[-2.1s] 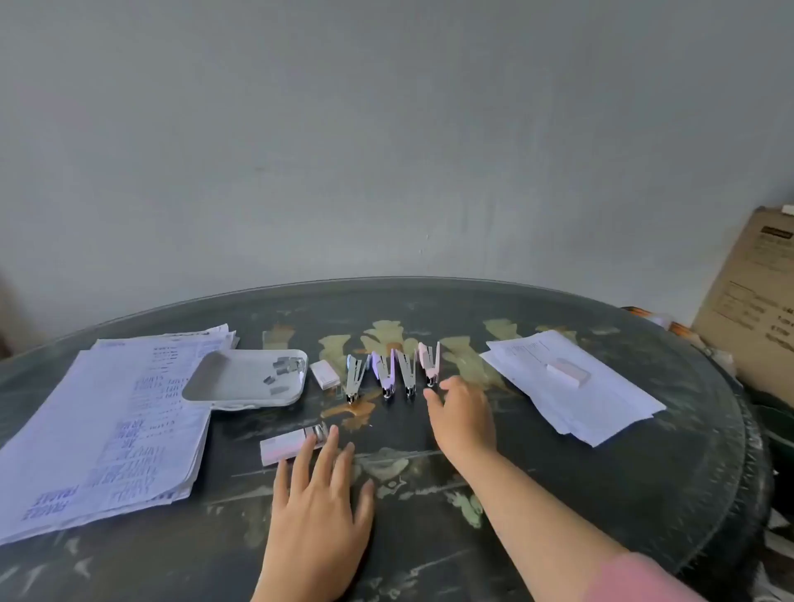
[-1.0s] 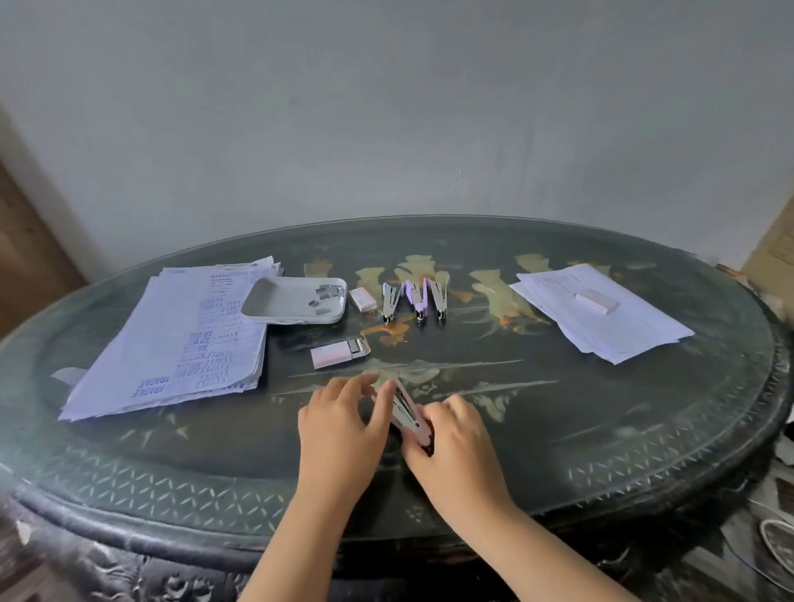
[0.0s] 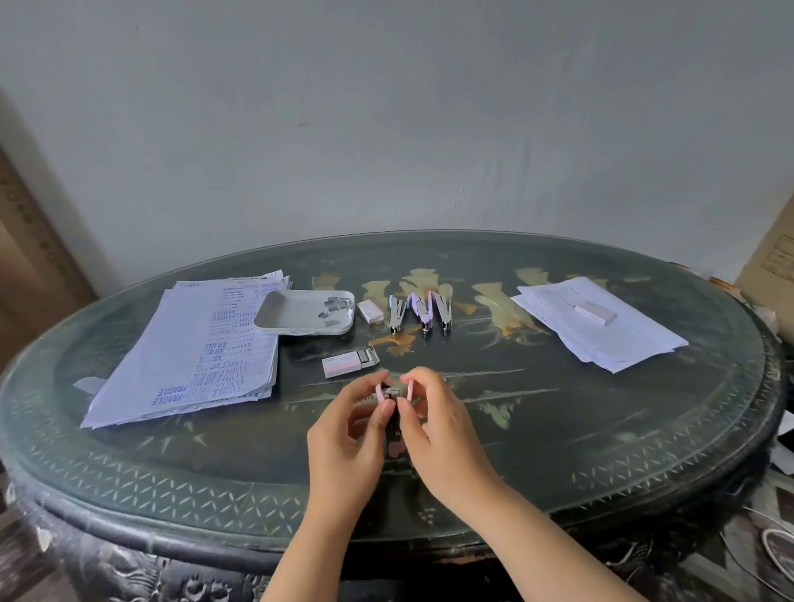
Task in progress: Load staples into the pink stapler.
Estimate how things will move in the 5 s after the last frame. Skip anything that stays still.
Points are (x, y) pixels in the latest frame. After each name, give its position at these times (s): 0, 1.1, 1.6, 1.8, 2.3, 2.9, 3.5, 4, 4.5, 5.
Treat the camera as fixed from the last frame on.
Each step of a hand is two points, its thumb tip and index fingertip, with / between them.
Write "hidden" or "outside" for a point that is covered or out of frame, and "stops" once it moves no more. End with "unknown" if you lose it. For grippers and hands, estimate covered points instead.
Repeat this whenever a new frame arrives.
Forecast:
pink stapler: (395, 403) (425, 423) (426, 420) (417, 431) (401, 437) (393, 436) (382, 439) (416, 437) (402, 434) (402, 435)
left hand: (387, 409)/(390, 383) (387, 451)/(381, 437) (375, 438)/(367, 390) (378, 444)/(381, 424) (377, 444)/(378, 428) (378, 446)/(371, 434) (381, 447)/(375, 434) (380, 449)/(380, 431) (383, 449)/(374, 427) (369, 441)/(367, 435)
right hand: (399, 399)/(398, 387) (482, 409)/(472, 389) (414, 426)/(405, 354) (405, 442)/(393, 381) (405, 436)/(372, 433) (403, 446)/(390, 439) (378, 435)/(390, 441) (413, 416)/(407, 443) (421, 421)/(381, 431) (412, 427)/(388, 439)

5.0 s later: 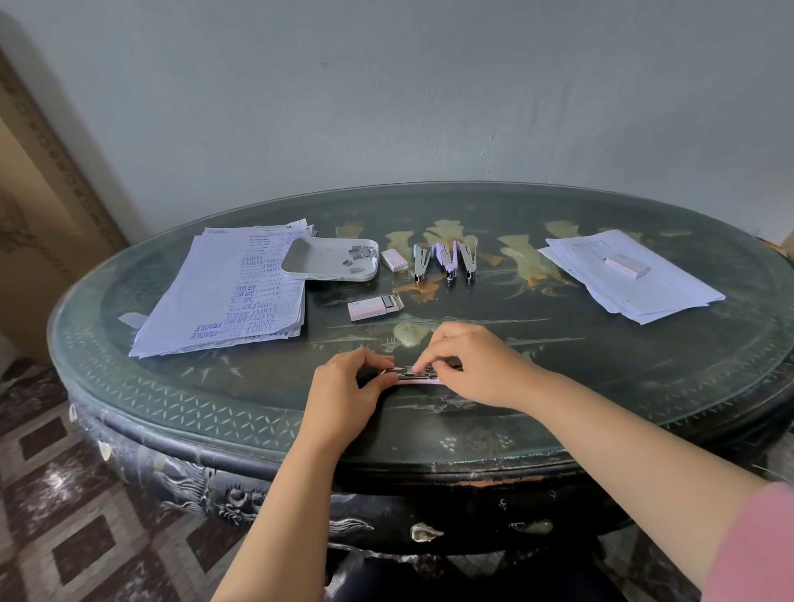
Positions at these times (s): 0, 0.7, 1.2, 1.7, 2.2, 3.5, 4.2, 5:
pink stapler: (424, 375) (423, 376) (422, 375) (427, 375) (444, 373) stops
short piece of staples: hidden hidden hidden hidden (442, 330) (367, 269) hidden hidden
left hand: (394, 378)/(391, 372) (393, 378)/(391, 371) (393, 377)/(391, 371) (394, 377)/(394, 371) (397, 375)/(401, 363) (314, 310)/(296, 283) (363, 332)/(356, 317) (361, 330)/(355, 321)
right hand: (436, 366)/(412, 376) (430, 362)/(394, 369) (431, 362)/(402, 374) (421, 366)/(421, 365) (445, 323)/(438, 322) (369, 271)/(363, 269) (397, 320)/(393, 312) (391, 321)/(388, 316)

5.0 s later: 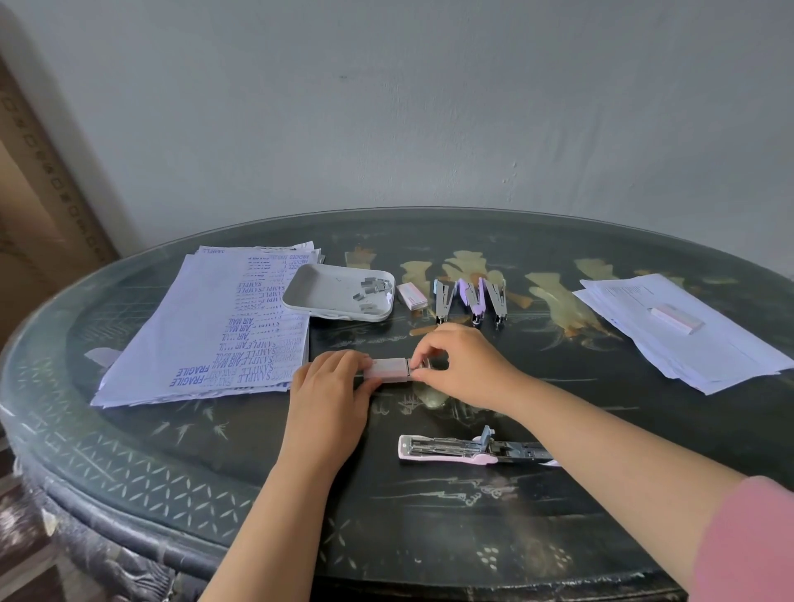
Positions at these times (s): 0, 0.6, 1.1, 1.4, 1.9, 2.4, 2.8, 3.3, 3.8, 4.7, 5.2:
pink stapler: (481, 449) (481, 449) (481, 449) (481, 449) (481, 449) (461, 453) (462, 453) (450, 454) (457, 453) (464, 452) (470, 451)
silver staple strip: hidden (419, 367) (418, 367) (416, 365) (453, 406) (452, 444) (451, 444) (450, 448) (453, 448) (438, 452) (445, 451)
left hand: (375, 384)/(368, 372) (375, 384)/(369, 370) (375, 384)/(368, 372) (375, 385)/(368, 372) (413, 426)/(407, 408) (425, 459)/(422, 444) stops
right hand: (411, 375)/(408, 369) (414, 384)/(417, 365) (412, 382)/(421, 364) (417, 364)/(420, 352) (457, 410)/(453, 402) (453, 443)/(454, 441) (456, 444)/(457, 443) (448, 456)/(446, 445) (460, 459)/(463, 452) (460, 462)/(431, 442) (480, 449)/(474, 439)

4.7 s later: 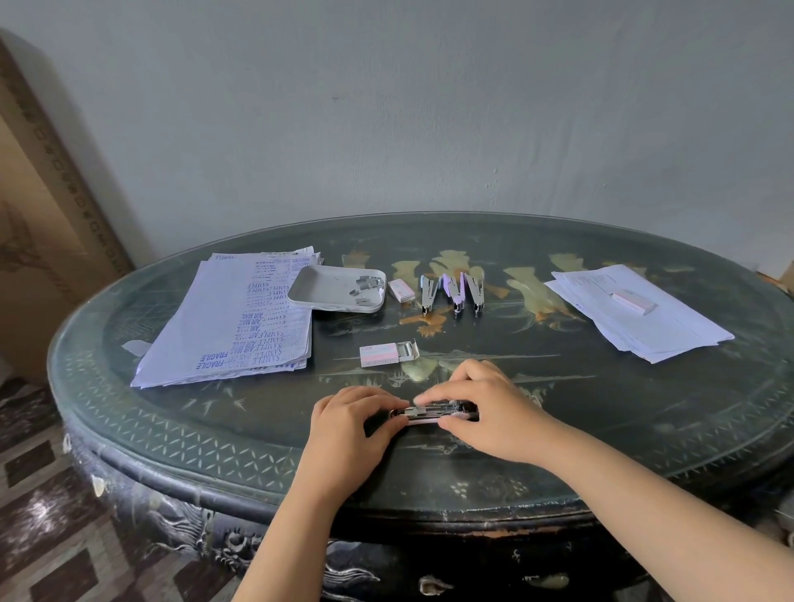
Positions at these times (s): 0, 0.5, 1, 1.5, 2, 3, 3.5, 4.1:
pink stapler: (442, 412) (447, 412) (441, 416) (448, 417) (446, 416) (437, 405) (425, 413) (434, 419)
left hand: (406, 417)/(409, 405) (406, 418)/(408, 404) (408, 418)/(409, 405) (407, 418)/(407, 406) (406, 418)/(407, 404) (408, 421)/(408, 404) (427, 445)/(403, 379) (423, 444)/(413, 411)
right hand: (437, 418)/(414, 402) (453, 407)/(448, 398) (442, 414)/(422, 404) (424, 434)/(398, 412) (446, 423)/(422, 403) (435, 411)/(437, 396) (426, 440)/(424, 402) (421, 441)/(430, 422)

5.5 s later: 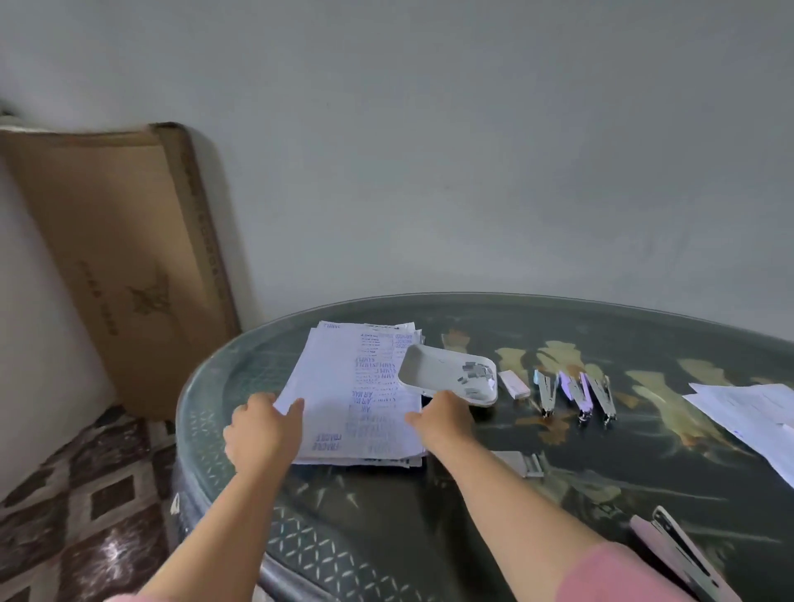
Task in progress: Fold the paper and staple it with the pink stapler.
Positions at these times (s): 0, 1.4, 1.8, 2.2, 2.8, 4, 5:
white paper sheet with blue stamps: (354, 391) (345, 412) (548, 526) (612, 598) outside outside outside
left hand: (299, 403)/(275, 408) (250, 455)/(260, 456) (450, 503)/(438, 464) (482, 523)/(487, 511) (467, 497)/(475, 481) (494, 594)/(498, 522) (494, 544)/(495, 496)
right hand: (410, 418)/(423, 424) (388, 393)/(396, 393) (582, 489)/(568, 456) (658, 516)/(643, 509) (694, 570)/(612, 558) outside/(605, 569) (557, 560)/(547, 477)

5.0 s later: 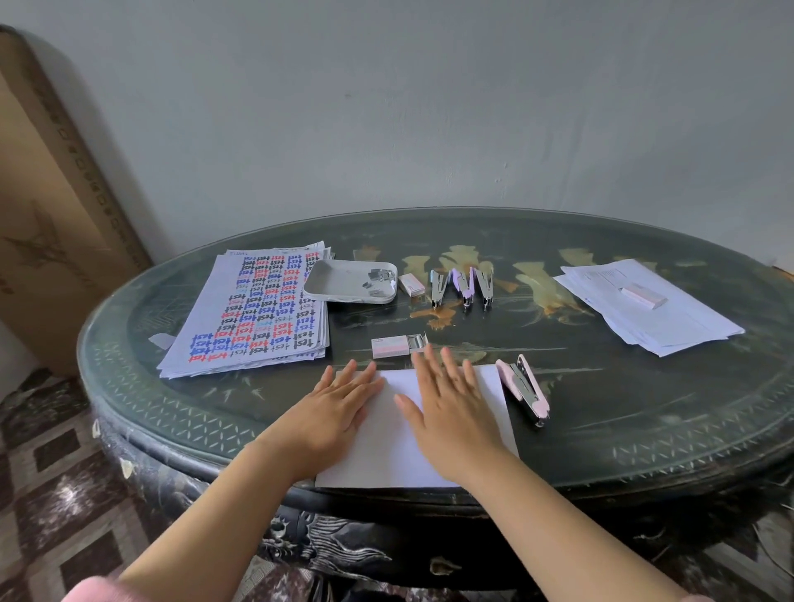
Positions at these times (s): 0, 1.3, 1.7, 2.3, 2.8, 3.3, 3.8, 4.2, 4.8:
pink stapler: (525, 389) (525, 389) (525, 389) (525, 389) (525, 389) (550, 354) (465, 370) (456, 393) (435, 410)
white paper sheet with blue stamps: (407, 428) (415, 429) (419, 428) (428, 409) (447, 435) (454, 447) (512, 500) (524, 519) (533, 529)
left hand: (372, 403)/(381, 372) (373, 392)/(359, 358) (376, 392)/(350, 357) (365, 375)/(369, 383) (380, 397)/(384, 407) (376, 413)/(384, 413) (429, 451)/(438, 454) (436, 466)/(446, 465) (440, 471)/(451, 472)
right hand: (405, 399)/(420, 349) (441, 395)/(481, 356) (458, 380)/(478, 365) (483, 356)/(487, 353) (549, 344)/(538, 358) (543, 362)/(551, 367) (458, 397)/(456, 385) (455, 438)/(437, 417) (425, 447)/(432, 421)

